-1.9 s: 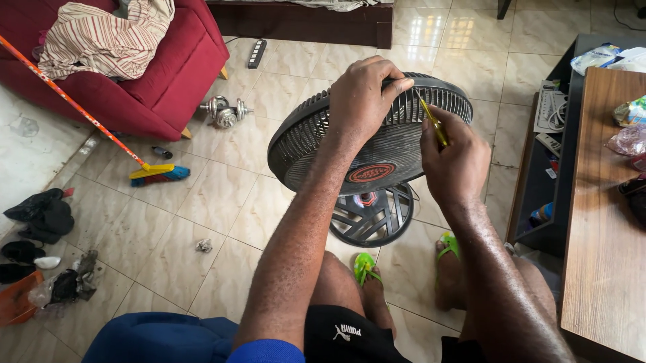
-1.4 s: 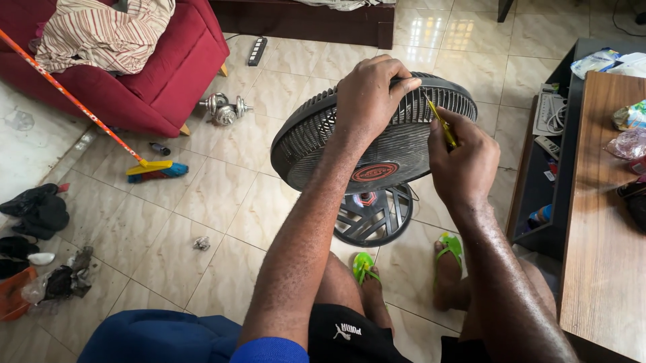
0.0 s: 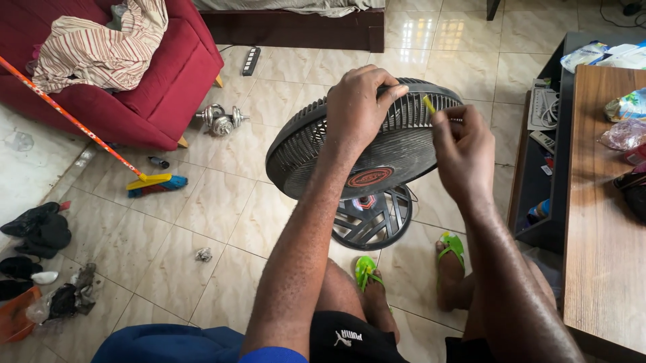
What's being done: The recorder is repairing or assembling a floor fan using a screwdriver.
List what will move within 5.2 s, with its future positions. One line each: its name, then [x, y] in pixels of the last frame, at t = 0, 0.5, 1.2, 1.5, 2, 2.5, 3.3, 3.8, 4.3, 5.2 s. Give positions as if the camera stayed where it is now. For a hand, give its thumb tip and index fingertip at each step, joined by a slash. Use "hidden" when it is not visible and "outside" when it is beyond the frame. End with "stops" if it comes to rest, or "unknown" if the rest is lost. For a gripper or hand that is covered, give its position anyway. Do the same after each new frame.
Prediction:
yellow screwdriver: [432, 109] [433, 122] [435, 122] [435, 122] [435, 122] [434, 124] [433, 121] [433, 122] [431, 124] [439, 128]
right hand: [437, 114]/[440, 121] [428, 123]/[438, 123] [429, 123]/[438, 121] [429, 123]/[439, 121] [430, 123]/[440, 121] [428, 125]/[439, 122] [432, 122]/[443, 124] [427, 121]/[438, 122] [423, 126]/[442, 121] [441, 132]/[442, 120]

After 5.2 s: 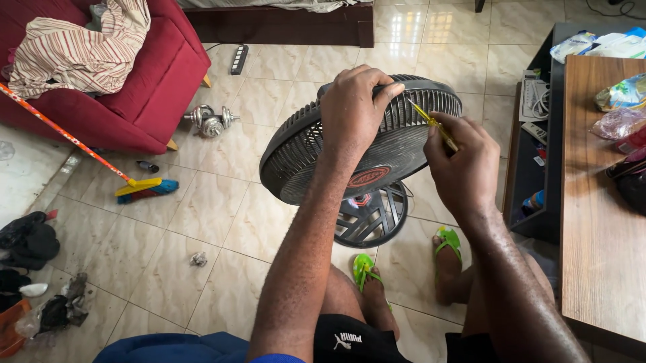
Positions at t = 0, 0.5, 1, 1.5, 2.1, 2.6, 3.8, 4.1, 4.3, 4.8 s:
yellow screwdriver: [432, 123] [431, 119] [430, 118] [427, 118] [425, 120] [429, 108] [429, 113] [424, 117] [421, 122] [419, 127]
left hand: [402, 86]/[387, 87] [402, 86]/[386, 86] [402, 85]/[385, 86] [399, 85]/[383, 86] [398, 84]/[382, 86] [398, 86]/[381, 87] [398, 81]/[383, 82] [397, 87]/[383, 86] [394, 91]/[382, 90] [392, 97]/[380, 95]
right hand: [433, 127]/[435, 114] [434, 124]/[434, 111] [431, 123]/[431, 111] [419, 123]/[435, 108] [417, 124]/[439, 112] [432, 111]/[441, 114] [429, 118]/[439, 111] [423, 125]/[434, 118] [426, 121]/[431, 122] [429, 127]/[422, 139]

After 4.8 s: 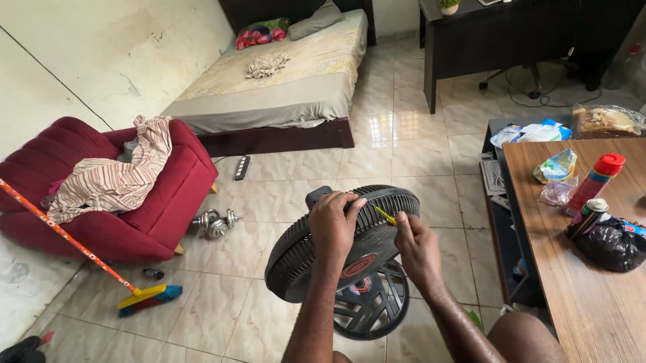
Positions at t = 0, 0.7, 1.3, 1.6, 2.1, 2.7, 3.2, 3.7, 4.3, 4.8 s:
black floor fan: [356, 250] [357, 256] [357, 260] [358, 257] [358, 257] [358, 258] [358, 258] [353, 258] [360, 258] [372, 253]
yellow screwdriver: [390, 219] [391, 229] [395, 222] [396, 228] [384, 220] [382, 218] [389, 219] [414, 265] [397, 290] [394, 288]
left hand: [363, 200]/[353, 199] [362, 205]/[353, 203] [364, 208]/[355, 206] [363, 207]/[354, 206] [364, 205]/[354, 204] [363, 205]/[353, 203] [364, 203]/[354, 203] [323, 234]/[311, 217] [303, 246]/[296, 231] [309, 257]/[303, 249]
right hand: [397, 219]/[394, 228] [384, 227]/[395, 220] [404, 218]/[404, 220] [389, 231]/[393, 224] [389, 229]/[384, 216] [385, 225]/[387, 215] [401, 216]/[385, 221] [423, 264]/[406, 266] [409, 294]/[397, 293] [407, 294]/[387, 296]

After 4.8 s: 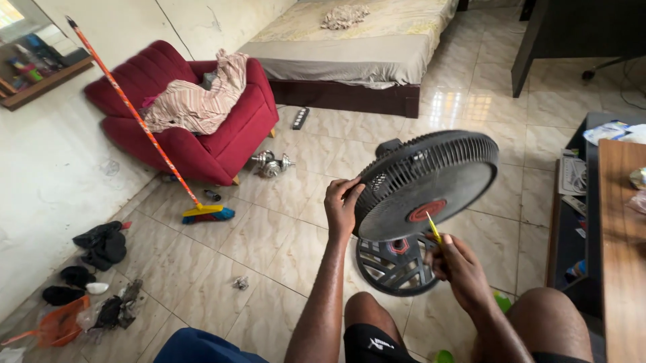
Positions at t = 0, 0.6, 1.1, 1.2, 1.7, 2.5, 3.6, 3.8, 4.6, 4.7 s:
black floor fan: [422, 196] [430, 186] stops
yellow screwdriver: [435, 232] [438, 211] [439, 210] [439, 210] [440, 211] [438, 209] [433, 207] [434, 211] [433, 202] [433, 204]
left hand: [362, 187]/[358, 179] [411, 199]/[404, 194] stops
right hand: [447, 238]/[426, 238] [436, 216]/[437, 202] [436, 215]/[435, 200] [435, 215]/[434, 200] [435, 216]/[434, 200] [435, 215]/[433, 199] [437, 208]/[437, 204] [428, 213]/[441, 208] [439, 202]/[445, 208] [439, 202]/[443, 206]

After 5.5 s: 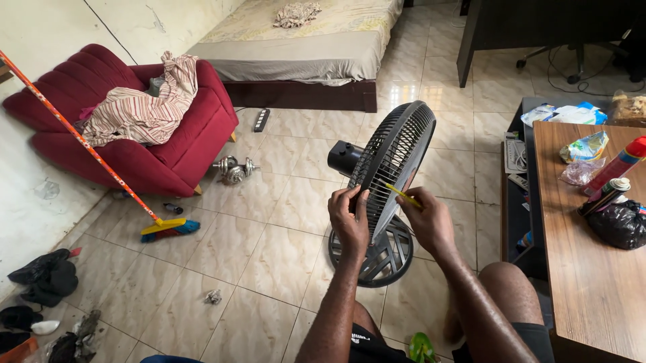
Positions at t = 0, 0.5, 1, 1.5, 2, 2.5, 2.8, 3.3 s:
black floor fan: [389, 175] [391, 175] [391, 175] [393, 176] [393, 175] [391, 175] [392, 176] [384, 187]
yellow screwdriver: [402, 195] [396, 197] [395, 199] [391, 198] [391, 197] [389, 198] [391, 201] [458, 251]
left hand: [366, 192]/[360, 188] [368, 192]/[362, 188] [368, 193]/[363, 188] [370, 193]/[364, 189] [370, 194]/[365, 190] [369, 195]/[364, 191] [369, 195]/[364, 192] [358, 231]/[326, 222]
right hand: [397, 199]/[404, 197] [394, 202]/[399, 195] [393, 201]/[399, 197] [395, 200]/[397, 203] [392, 200]/[406, 198] [396, 199]/[397, 206] [399, 198]/[392, 206] [466, 252]/[455, 256]

